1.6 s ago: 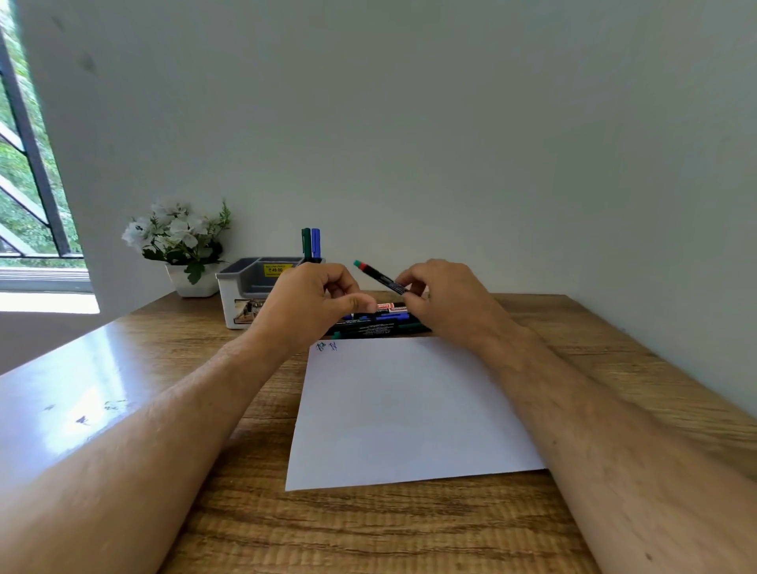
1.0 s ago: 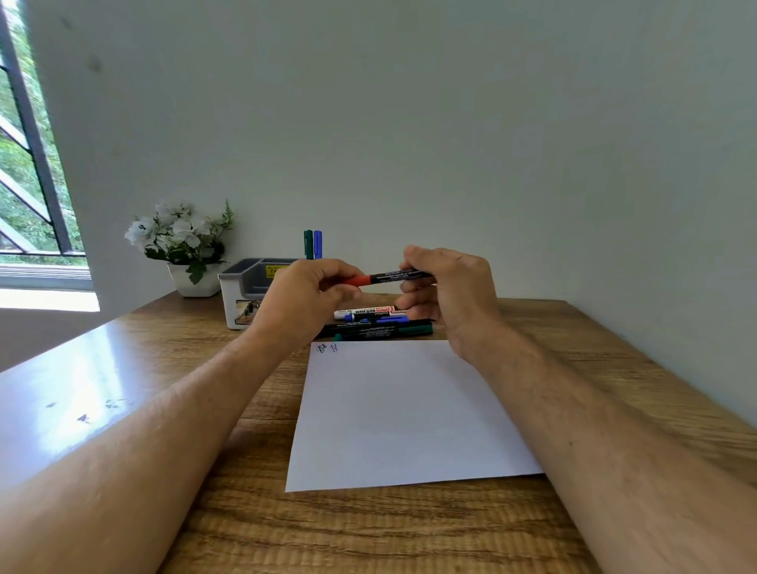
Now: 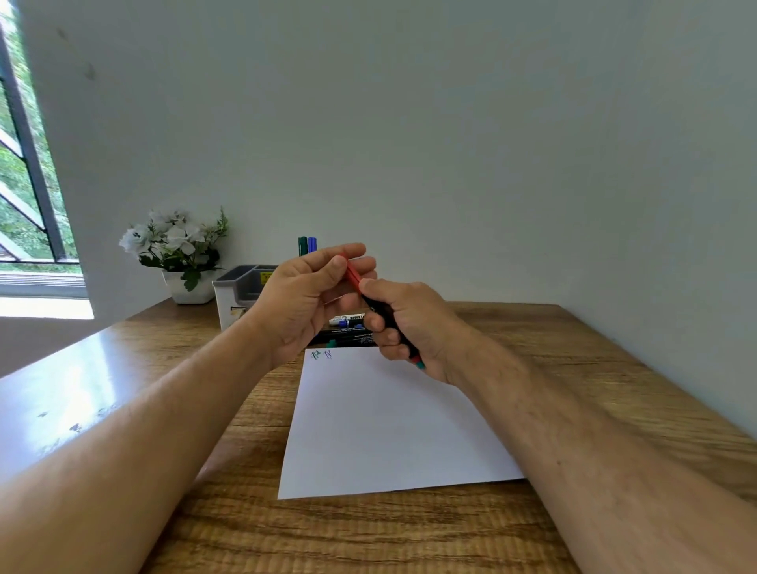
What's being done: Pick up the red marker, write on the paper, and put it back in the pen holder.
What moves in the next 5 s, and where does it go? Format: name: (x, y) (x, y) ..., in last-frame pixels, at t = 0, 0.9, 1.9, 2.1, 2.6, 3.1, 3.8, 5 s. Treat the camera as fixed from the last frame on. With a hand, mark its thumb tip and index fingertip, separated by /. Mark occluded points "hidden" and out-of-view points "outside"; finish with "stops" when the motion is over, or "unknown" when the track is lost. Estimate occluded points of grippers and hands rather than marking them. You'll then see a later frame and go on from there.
red-capped marker: (381, 310) (394, 325) (368, 290) (376, 301) (377, 309) (375, 314) (376, 314) (411, 290)
left hand: (340, 260)/(361, 252) (300, 259)/(321, 253) (341, 389)/(331, 361) (341, 389)/(331, 363) (342, 387)/(332, 363) (343, 386)/(334, 363) (342, 386)/(333, 365) (314, 301)/(310, 278)
right hand: (357, 282)/(351, 310) (380, 307)/(380, 328) (346, 310)/(339, 324) (345, 321)/(343, 332) (344, 320)/(353, 342) (347, 331)/(354, 347) (345, 331)/(350, 342) (384, 284)/(373, 291)

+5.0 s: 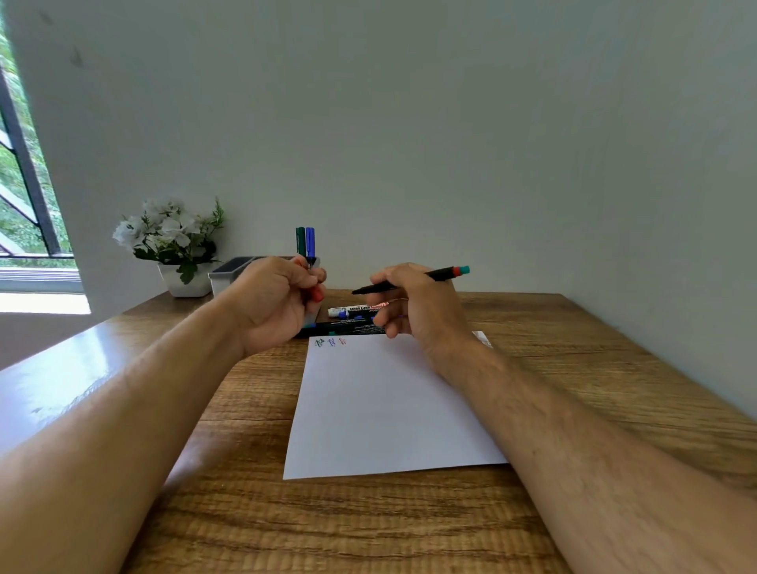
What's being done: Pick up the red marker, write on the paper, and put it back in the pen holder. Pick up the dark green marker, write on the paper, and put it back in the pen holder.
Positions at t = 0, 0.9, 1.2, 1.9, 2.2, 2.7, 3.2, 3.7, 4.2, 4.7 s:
red-capped marker: (412, 279) (378, 272) (354, 278) (350, 277) (351, 283) (342, 272) (283, 204) (300, 234) (300, 245) (300, 256)
left hand: (313, 292)/(308, 268) (326, 263)/(326, 253) (313, 249)/(313, 247) (355, 266)/(327, 237) (351, 271)/(331, 240) (348, 264)/(320, 226) (294, 208)/(255, 151) (305, 228)/(300, 189) (307, 237)/(299, 199) (375, 318)/(378, 315)
right hand: (384, 273)/(373, 280) (365, 272)/(364, 266) (372, 277)/(359, 271) (356, 266)/(357, 279) (357, 274)/(353, 280) (360, 265)/(354, 280) (382, 282)/(377, 298) (372, 286)/(379, 305) (398, 307)/(386, 306) (406, 316)/(395, 313)

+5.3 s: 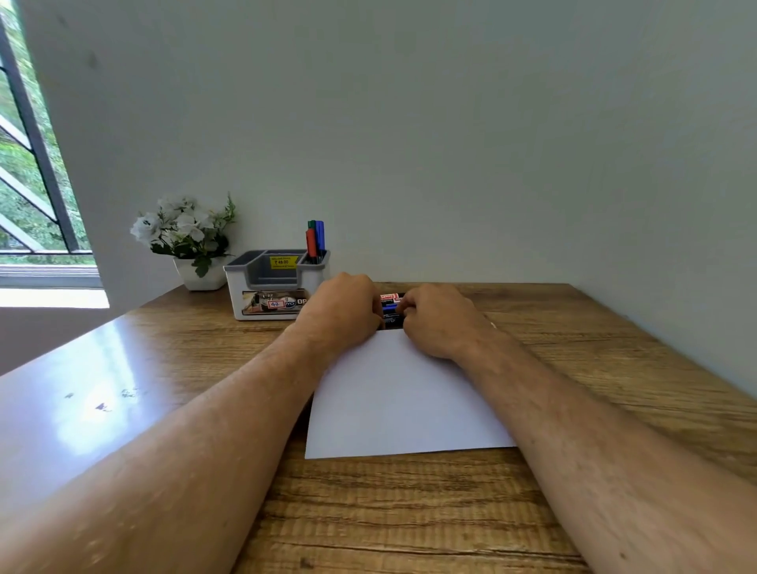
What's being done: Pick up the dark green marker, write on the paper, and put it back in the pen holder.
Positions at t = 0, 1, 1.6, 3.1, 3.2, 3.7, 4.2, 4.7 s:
dark green marker: (394, 322) (426, 259) (422, 280) (418, 320) (418, 322) (369, 306) (396, 309) (396, 307)
left hand: (376, 316)/(378, 316) (415, 269)/(411, 268) (383, 233)/(391, 236) (358, 276)/(352, 286) (367, 318)/(360, 312) (371, 375)/(340, 341) (366, 372)/(334, 328) (365, 368)/(332, 329)
right hand: (407, 314)/(397, 311) (431, 239)/(464, 230) (419, 254)/(396, 255) (400, 290)/(390, 302) (403, 296)/(393, 298) (378, 316)/(370, 303) (367, 318)/(371, 323) (371, 314)/(377, 325)

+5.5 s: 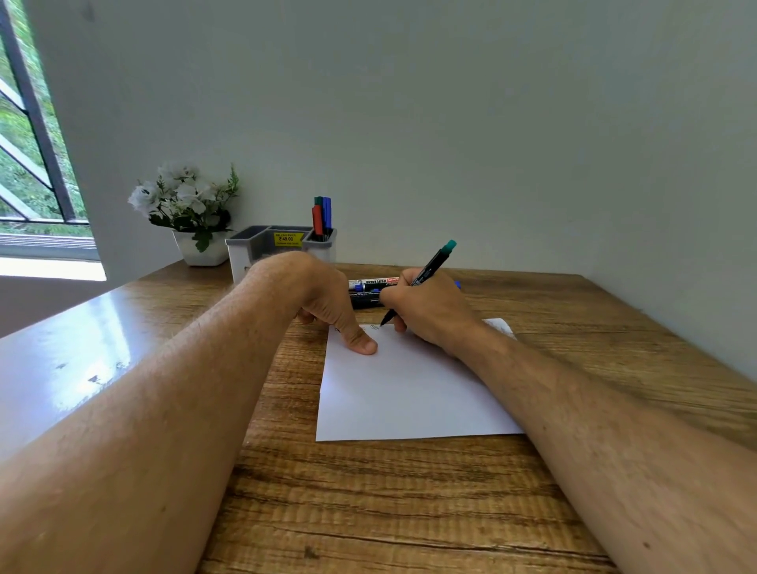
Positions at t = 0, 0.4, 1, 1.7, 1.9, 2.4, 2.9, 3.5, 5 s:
dark green marker: (419, 282) (434, 268) (450, 249) (421, 240) (399, 235) (385, 242) (389, 241) (388, 253) (318, 212)
left hand: (374, 351)/(342, 309) (386, 323)/(359, 318) (372, 251)/(369, 230) (374, 233)/(369, 232) (374, 227)/(366, 225) (359, 201)/(355, 198) (366, 203)/(360, 196) (391, 247)/(371, 219) (325, 214)/(313, 167)
right hand: (384, 294)/(395, 304) (396, 274)/(407, 285) (423, 241)/(417, 246) (410, 236)/(411, 233) (409, 228)/(394, 225) (380, 242)/(382, 236) (391, 240)/(384, 240) (392, 242)/(382, 267) (387, 245)/(386, 283)

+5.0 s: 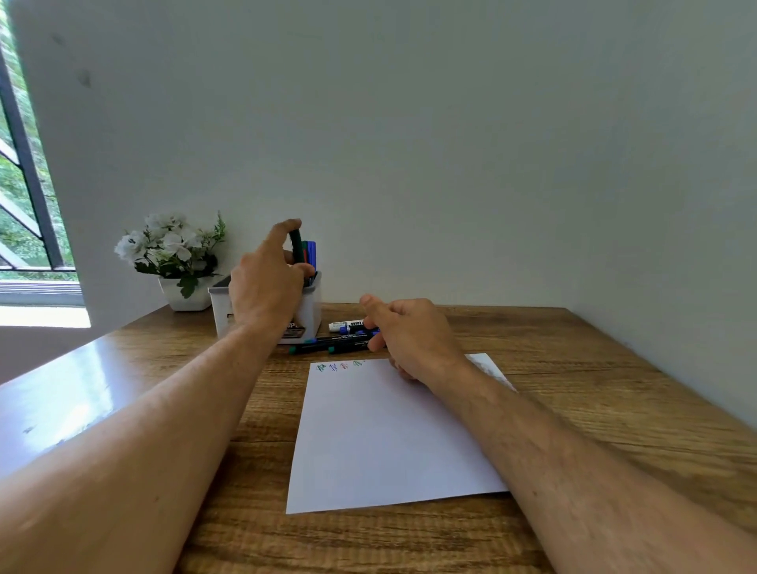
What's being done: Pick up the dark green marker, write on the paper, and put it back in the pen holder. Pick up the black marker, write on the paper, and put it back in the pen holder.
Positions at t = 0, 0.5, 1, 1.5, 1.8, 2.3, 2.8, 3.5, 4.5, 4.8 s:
dark green marker: (299, 258) (304, 258) (310, 247) (305, 266) stops
black marker: (355, 346) (355, 346) (355, 346) (355, 346) (355, 346) (355, 346) (383, 350) (418, 305) (383, 314) (379, 314)
left hand: (306, 260)/(294, 216) (305, 262)/(296, 217) (307, 255)/(312, 238) (348, 270)/(350, 265) (377, 330)/(383, 325) (363, 341)/(372, 334) (370, 336)/(371, 334) (411, 303)/(407, 309) (359, 258)/(382, 240) (352, 249)/(374, 232)
right hand: (365, 291)/(366, 327) (365, 290)/(366, 326) (366, 291)/(366, 325) (378, 303)/(379, 322) (394, 299)/(393, 318) (390, 303)/(392, 325) (390, 307)/(391, 326) (423, 271)/(407, 290) (382, 275)/(362, 306) (381, 272)/(377, 316)

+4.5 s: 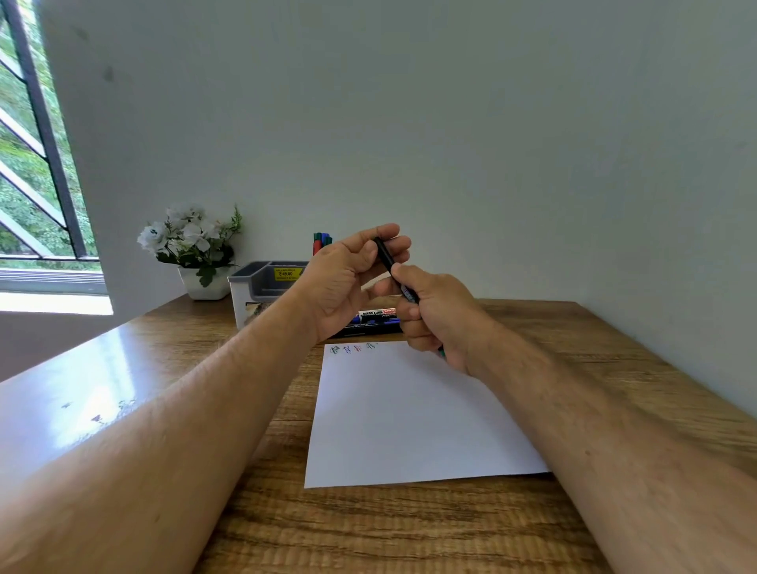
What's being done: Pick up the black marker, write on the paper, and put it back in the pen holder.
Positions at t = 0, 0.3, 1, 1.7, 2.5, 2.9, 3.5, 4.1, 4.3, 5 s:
black marker: (407, 292) (404, 292) (424, 328) (422, 315) (414, 318) (415, 316) (456, 291) (441, 283) (436, 283) (388, 281)
left hand: (373, 249)/(395, 232) (366, 241)/(388, 224) (362, 294)/(379, 315) (367, 381)/(357, 360) (369, 379)/(360, 361) (368, 380)/(357, 362) (364, 299)/(384, 304) (354, 264)/(354, 262) (361, 269)/(361, 268) (349, 247)/(349, 248)
right hand: (395, 265)/(376, 295) (394, 262)/(390, 305) (420, 316)/(408, 284) (390, 333)/(390, 336) (388, 330)/(396, 348) (390, 330)/(400, 341) (417, 302)/(427, 308) (425, 276)/(402, 275) (421, 275)/(408, 275) (399, 287)/(388, 279)

